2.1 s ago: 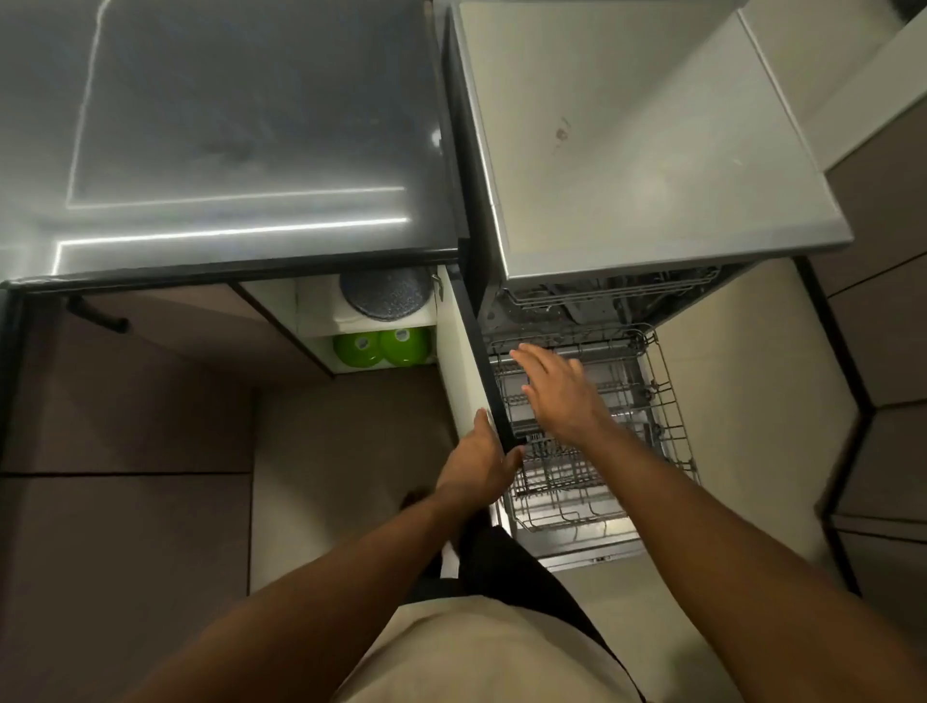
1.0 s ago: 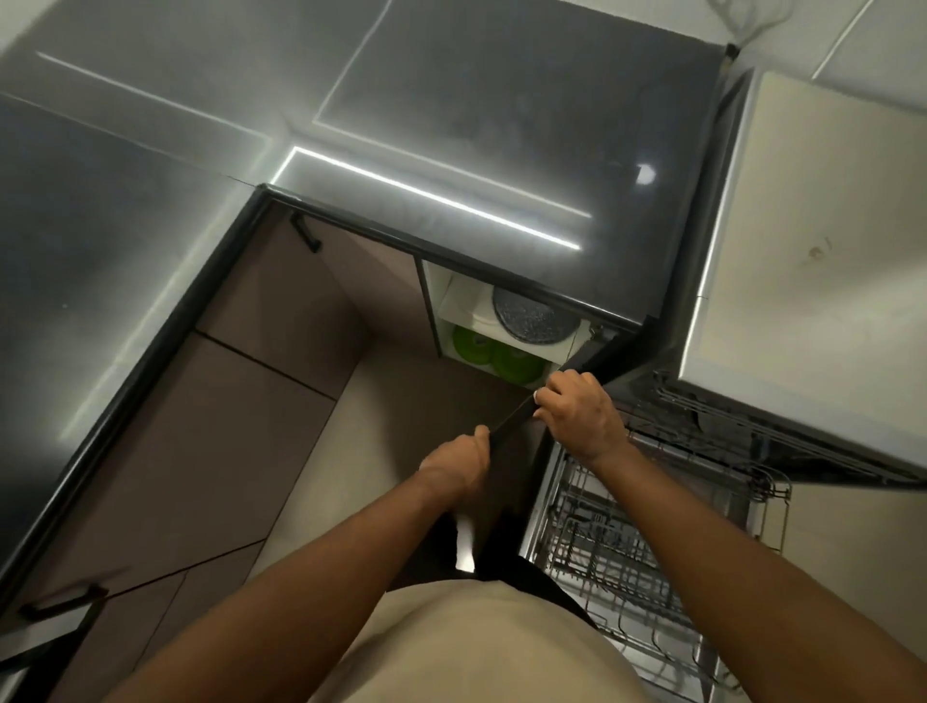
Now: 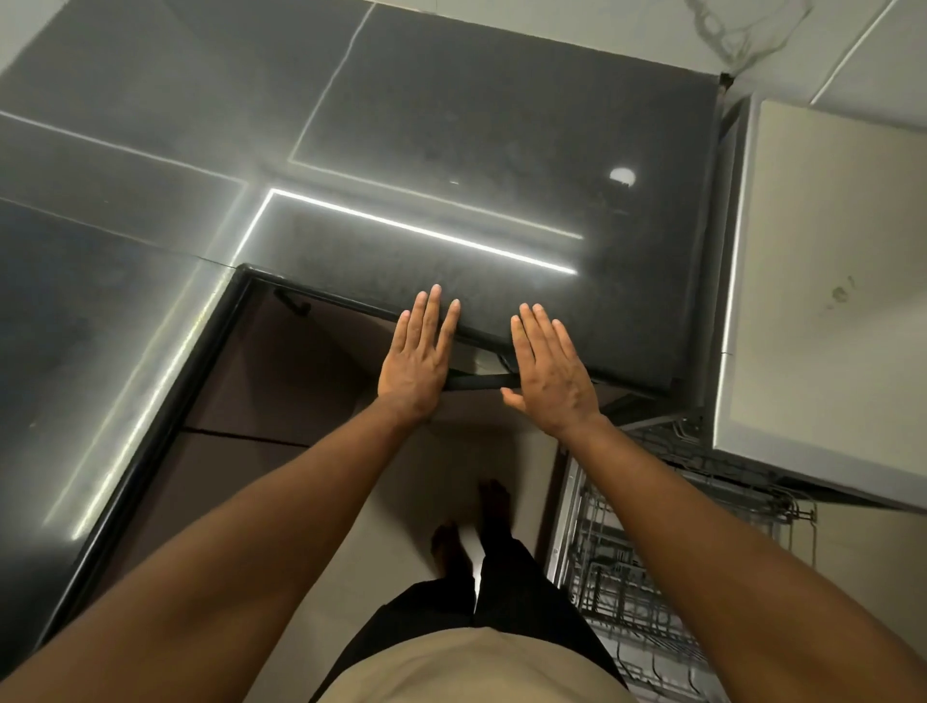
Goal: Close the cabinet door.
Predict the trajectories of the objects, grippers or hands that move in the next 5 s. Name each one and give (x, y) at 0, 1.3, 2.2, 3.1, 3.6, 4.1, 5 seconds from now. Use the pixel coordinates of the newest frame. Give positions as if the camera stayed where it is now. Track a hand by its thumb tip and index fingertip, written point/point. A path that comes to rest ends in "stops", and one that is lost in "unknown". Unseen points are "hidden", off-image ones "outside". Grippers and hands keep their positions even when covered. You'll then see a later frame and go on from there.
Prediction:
brown cabinet door with black handle: (500, 399) (574, 400) (514, 401) stops
left hand: (426, 360)/(447, 296) (432, 325)/(457, 275) (417, 420)/(399, 349) (256, 580)/(122, 519) unknown
right hand: (505, 397)/(522, 322) (512, 325)/(506, 298) (487, 402)/(500, 344) (393, 530)/(394, 434) unknown

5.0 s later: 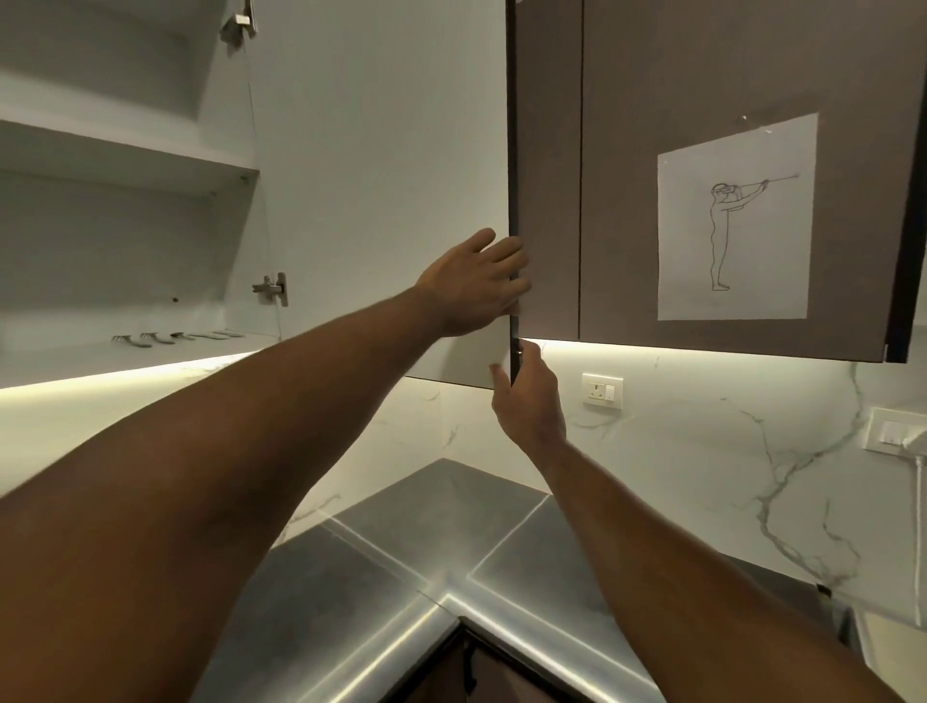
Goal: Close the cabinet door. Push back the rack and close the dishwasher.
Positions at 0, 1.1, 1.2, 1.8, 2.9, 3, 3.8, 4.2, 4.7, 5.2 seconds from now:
tall ribbed brown cabinet door with white inside: (388, 174) (71, 148) (59, 151) (28, 192) (40, 215) (30, 212) outside outside hidden hidden
left hand: (501, 306)/(504, 279) (64, 461)/(35, 322) (52, 482)/(10, 327) outside outside outside (179, 520)/(157, 432) (393, 556)/(374, 472) (612, 694)/(593, 579) outside
right hand: (491, 362)/(508, 347) (33, 464)/(111, 342) (23, 458)/(100, 346) (59, 420)/(56, 338) (59, 398)/(45, 333) (51, 402)/(51, 330) (220, 439)/(252, 369) (423, 492)/(448, 422) (722, 669)/(763, 581) outside

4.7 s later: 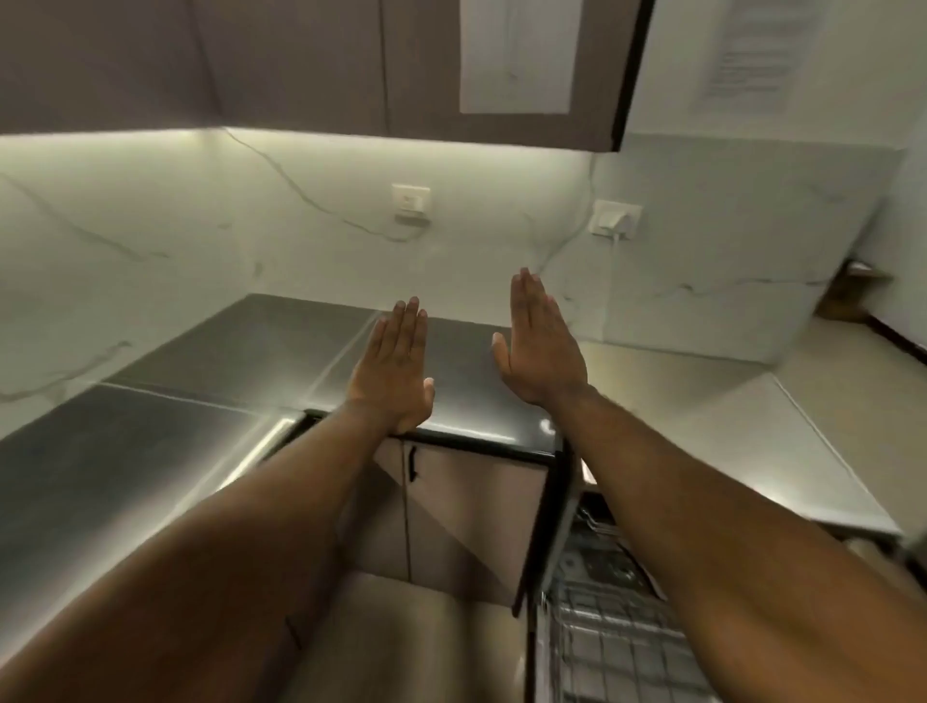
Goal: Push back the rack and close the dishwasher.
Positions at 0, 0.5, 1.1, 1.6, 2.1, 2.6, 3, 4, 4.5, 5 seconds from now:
wire dishwasher rack with cutlery basket: (630, 645) (630, 645) (630, 645) (630, 645) (630, 645) (630, 645) (630, 645) (630, 645) (680, 695) (670, 661)
left hand: (432, 376)/(416, 307) (557, 503)/(549, 436) outside/(712, 667) outside outside outside outside outside outside outside/(632, 681)
right hand: (497, 337)/(522, 280) (647, 475)/(681, 421) outside/(864, 691) outside outside outside outside outside outside outside/(706, 699)

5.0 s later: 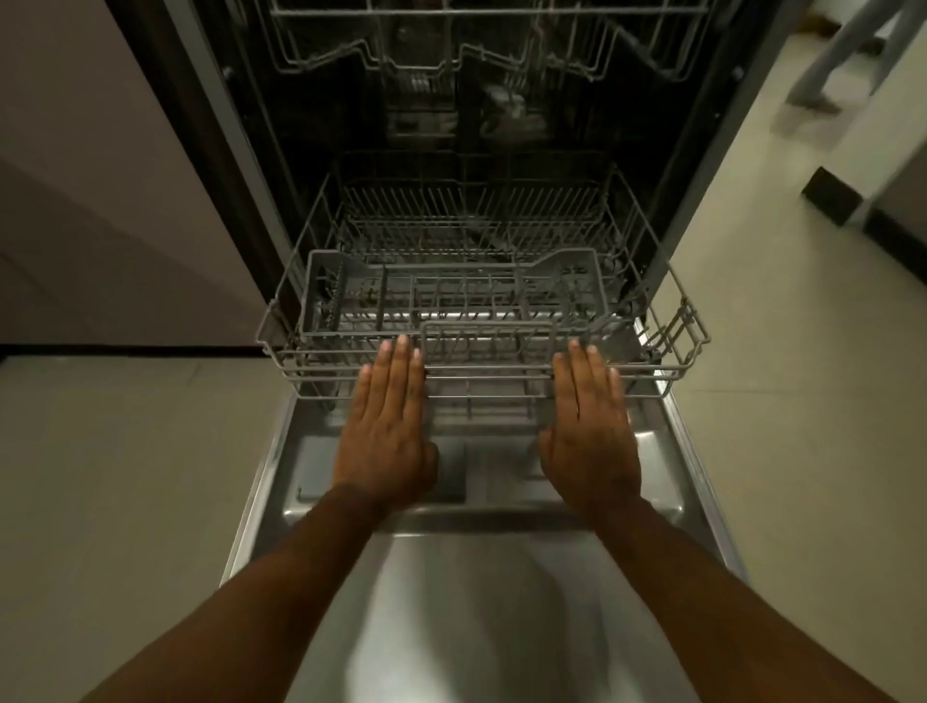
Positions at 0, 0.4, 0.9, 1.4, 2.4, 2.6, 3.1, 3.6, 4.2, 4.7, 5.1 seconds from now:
wire dishwasher rack with cutlery basket: (478, 283) (478, 263) (478, 243) (476, 234) stops
stainless steel dishwasher door: (481, 544) (481, 544) (481, 544) (481, 544) (481, 544) (481, 544) (481, 544) (481, 544) (486, 629) (487, 606) (486, 559)
left hand: (421, 443)/(410, 353) (432, 386)/(414, 307) (425, 333)/(418, 264) (429, 297)/(426, 228) (447, 314)/(433, 238) (458, 351)/(439, 277) (469, 575)/(413, 484) outside outside outside outside
right hand: (564, 425)/(566, 356) (540, 377)/(553, 306) (539, 319)/(545, 259) (529, 289)/(538, 227) (507, 330)/(529, 250) (491, 360)/(520, 276) (517, 566)/(569, 474) outside outside outside outside

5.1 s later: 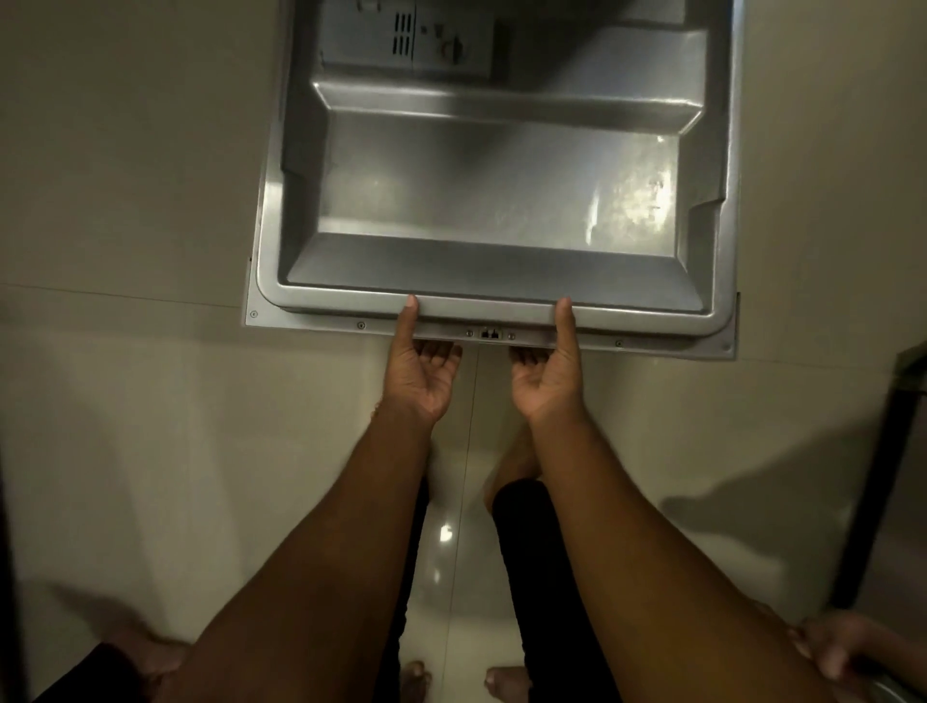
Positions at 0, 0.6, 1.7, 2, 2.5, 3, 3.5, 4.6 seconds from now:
stainless steel dishwasher door: (500, 152) (521, 45) outside outside hidden hidden outside outside
left hand: (423, 302)/(437, 313) (440, 270)/(426, 269) unknown
right hand: (551, 294)/(540, 304) (576, 264)/(586, 258) unknown

